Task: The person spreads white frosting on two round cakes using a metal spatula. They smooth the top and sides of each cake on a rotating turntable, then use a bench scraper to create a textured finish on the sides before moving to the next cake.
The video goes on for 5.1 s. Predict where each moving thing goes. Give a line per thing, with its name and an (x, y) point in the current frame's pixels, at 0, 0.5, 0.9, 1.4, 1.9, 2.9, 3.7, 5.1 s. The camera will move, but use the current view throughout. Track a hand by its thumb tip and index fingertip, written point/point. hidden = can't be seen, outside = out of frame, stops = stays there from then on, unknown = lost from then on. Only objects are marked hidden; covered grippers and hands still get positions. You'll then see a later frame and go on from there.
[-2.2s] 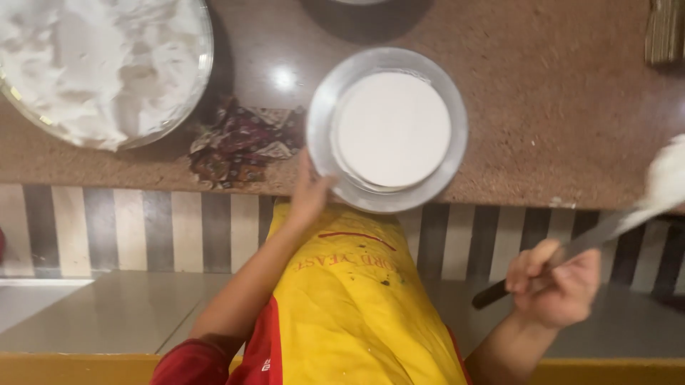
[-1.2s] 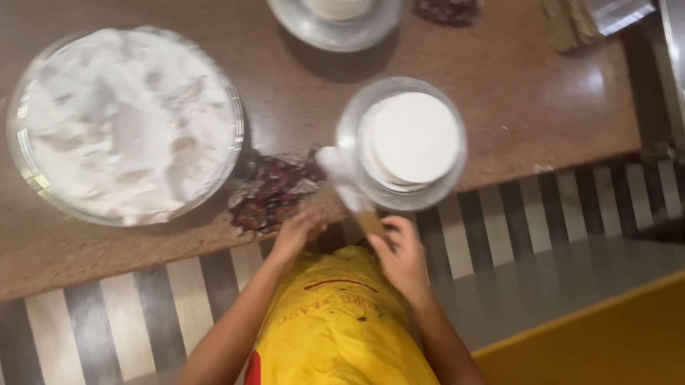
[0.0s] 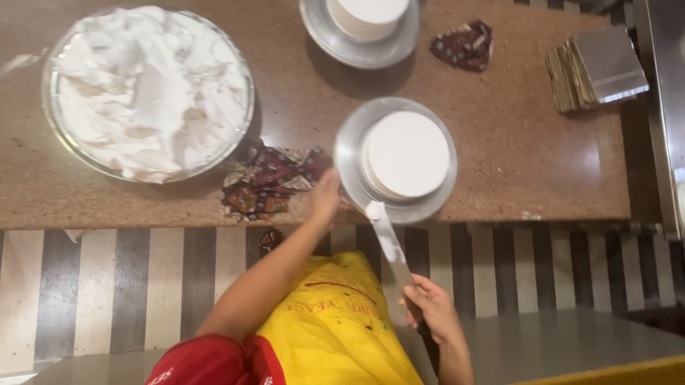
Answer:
metal spatula with black handle: (402, 273) (279, 172) (468, 275) (518, 316) (441, 265) (442, 263) (517, 324) (533, 226)
round metal cake turntable: (395, 160) (397, 160) (390, 152) (377, 166) stops
round white frosted cake: (406, 155) (408, 154) (398, 145) (389, 159) stops
left hand: (331, 173)/(339, 173) (280, 225)/(289, 225) (329, 117)/(335, 120) (376, 288)/(375, 289) (410, 274)/(419, 246) (407, 272)/(411, 247) (482, 171)/(472, 174) (411, 187)/(411, 186)
right hand: (408, 288)/(404, 274) (280, 184)/(279, 168) (463, 293)/(477, 280) (519, 321)/(518, 302) (438, 266)/(435, 256) (438, 264)/(433, 255) (504, 334)/(519, 332) (549, 250)/(543, 230)

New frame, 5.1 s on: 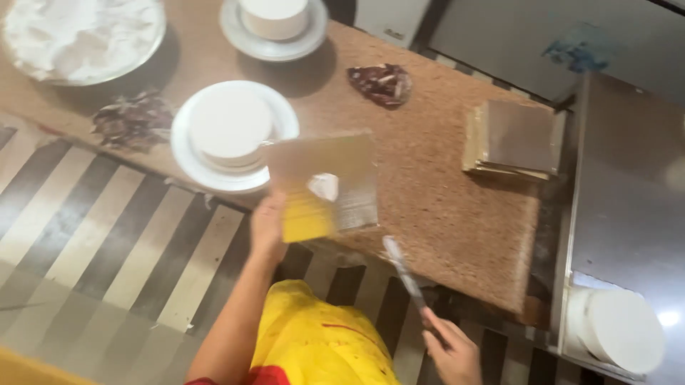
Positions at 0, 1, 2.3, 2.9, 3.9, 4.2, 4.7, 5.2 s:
metal spatula with black handle: (418, 299) (316, 221) (332, 260) (283, 218) (364, 307) (419, 345) outside outside
round white frosted cake: (230, 127) (230, 127) (230, 127) (204, 148) (311, 198) (408, 236) (537, 213) (627, 240)
square foil cake board: (323, 186) (184, 253) (120, 179) (69, 179) (296, 201) (398, 241) (538, 217) (620, 247)
left hand: (281, 198)/(288, 200) (199, 248)/(234, 255) (159, 223)/(181, 222) (146, 212)/(162, 225) (297, 200)/(315, 219) (363, 227)/(372, 248) (458, 202)/(463, 216) (512, 217)/(511, 231)
right hand: (427, 335)/(428, 309) (317, 231)/(321, 212) (339, 266)/(340, 256) (284, 218)/(284, 212) (365, 312)/(365, 300) (422, 343)/(416, 336) outside outside

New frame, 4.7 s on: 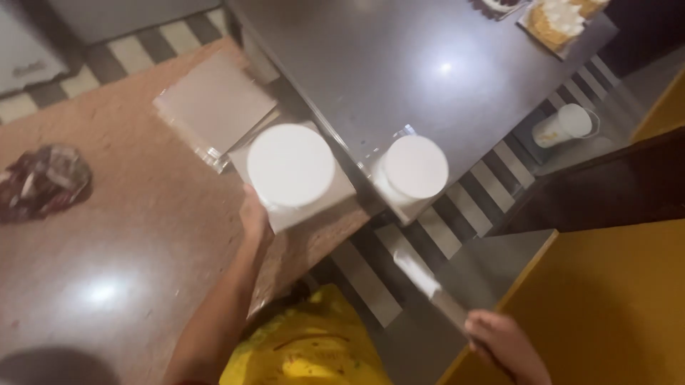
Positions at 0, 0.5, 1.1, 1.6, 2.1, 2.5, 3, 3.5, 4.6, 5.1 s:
metal spatula with black handle: (452, 310) (362, 366) (222, 323) (153, 357) (109, 361) outside outside outside outside outside
round metal cake turntable: hidden hidden outside (55, 323) stops
round white frosted cake: (290, 166) (354, 95) stops
square foil cake board: (291, 174) (352, 108) stops
left hand: (247, 184)/(266, 184) (297, 146)/(308, 155) outside outside outside outside outside outside outside outside
right hand: (462, 329)/(462, 332) (382, 372)/(380, 376) (242, 335)/(234, 310) (164, 361)/(146, 344) (125, 366)/(103, 349) outside outside outside outside outside

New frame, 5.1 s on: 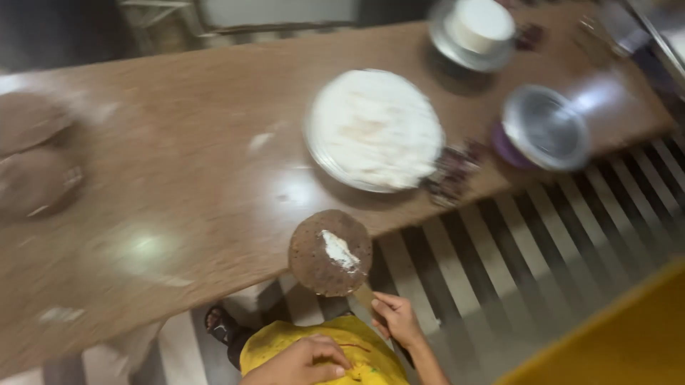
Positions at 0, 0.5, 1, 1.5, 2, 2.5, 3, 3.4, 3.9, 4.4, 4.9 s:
metal spatula with black handle: (365, 296) (550, 318) (563, 207) (552, 204) (575, 166) (587, 172) (612, 207) (572, 192) (604, 217) (586, 226) (589, 219)
round metal cake turntable: (545, 127) (545, 127) (540, 159) (560, 148) (538, 148) (539, 150) (523, 153) (518, 154) (498, 164) (502, 168) (516, 158)
round chocolate layer cake: (331, 252) (556, 257) (562, 159) (544, 149) (528, 148) (532, 146) (525, 149) (511, 154) (500, 161) (503, 165) (522, 154)
left hand: (340, 380)/(343, 374) (481, 275)/(477, 274) (502, 163)/(489, 164) (536, 175)/(513, 144) (531, 201)/(517, 202) (531, 191)/(523, 194) (492, 175)/(490, 173) (496, 179)/(491, 175) (461, 166)/(458, 170) (509, 239)/(505, 242) (484, 182)/(482, 184)
right hand: (375, 304)/(366, 298) (559, 325)/(549, 315) (570, 212)/(560, 213) (563, 207)/(560, 207) (592, 184)/(584, 171) (590, 182)/(580, 171) (623, 205)/(608, 200) (585, 194)/(570, 191) (609, 219)/(597, 215) (601, 229)/(587, 225) (602, 219)/(587, 216)

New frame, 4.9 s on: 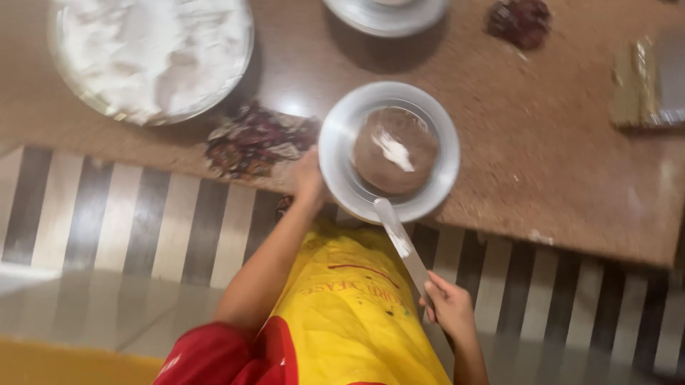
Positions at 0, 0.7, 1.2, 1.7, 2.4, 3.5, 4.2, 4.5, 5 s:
metal spatula with black handle: (418, 275) (295, 179) (309, 170) (237, 20) (247, 150) (245, 71) (233, 126) (259, 152) (392, 211)
maroon patterned cloth: (258, 141) (242, 142) (251, 126) (261, 138) stops
left hand: (314, 153)/(324, 158) (214, 152)/(230, 147) (255, 136)/(261, 137) (186, 134)/(176, 114) (234, 166)/(235, 152) (173, 136)/(169, 120) (153, 131)/(149, 113) (226, 160)/(230, 145) (282, 165)/(292, 155)
right hand: (425, 284)/(424, 271) (297, 184)/(299, 174) (327, 179)/(325, 166) (239, 27)/(233, 23) (257, 157)/(259, 147) (262, 85)/(239, 67) (235, 122)/(233, 117) (268, 161)/(272, 149) (382, 242)/(397, 226)

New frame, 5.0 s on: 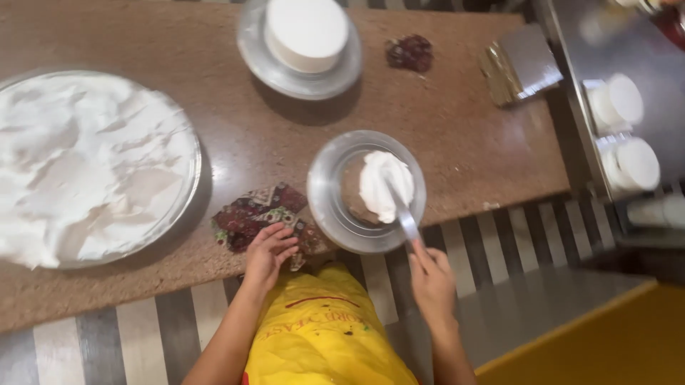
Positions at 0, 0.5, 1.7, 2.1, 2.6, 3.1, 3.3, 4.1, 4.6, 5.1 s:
metal spatula with black handle: (411, 232) (197, 200) (430, 233) (408, 238) (413, 243) (420, 240) (427, 243) (404, 245) stops
round chocolate layer cake: (377, 188) (377, 188) (364, 186) stops
left hand: (276, 240)/(277, 227) (119, 278)/(96, 265) (315, 227)/(309, 213) (329, 248)/(327, 234) (307, 225)/(309, 223) (303, 221)/(306, 222) (315, 228)/(323, 233) (318, 258)/(320, 260) (279, 227)/(285, 236) (307, 243)/(315, 247)
right hand: (417, 260)/(422, 241) (222, 208)/(189, 202) (420, 269)/(429, 249) (419, 262)/(423, 245) (415, 259)/(418, 242) (419, 261)/(423, 244) (418, 262)/(421, 245) (403, 263)/(406, 246) stops

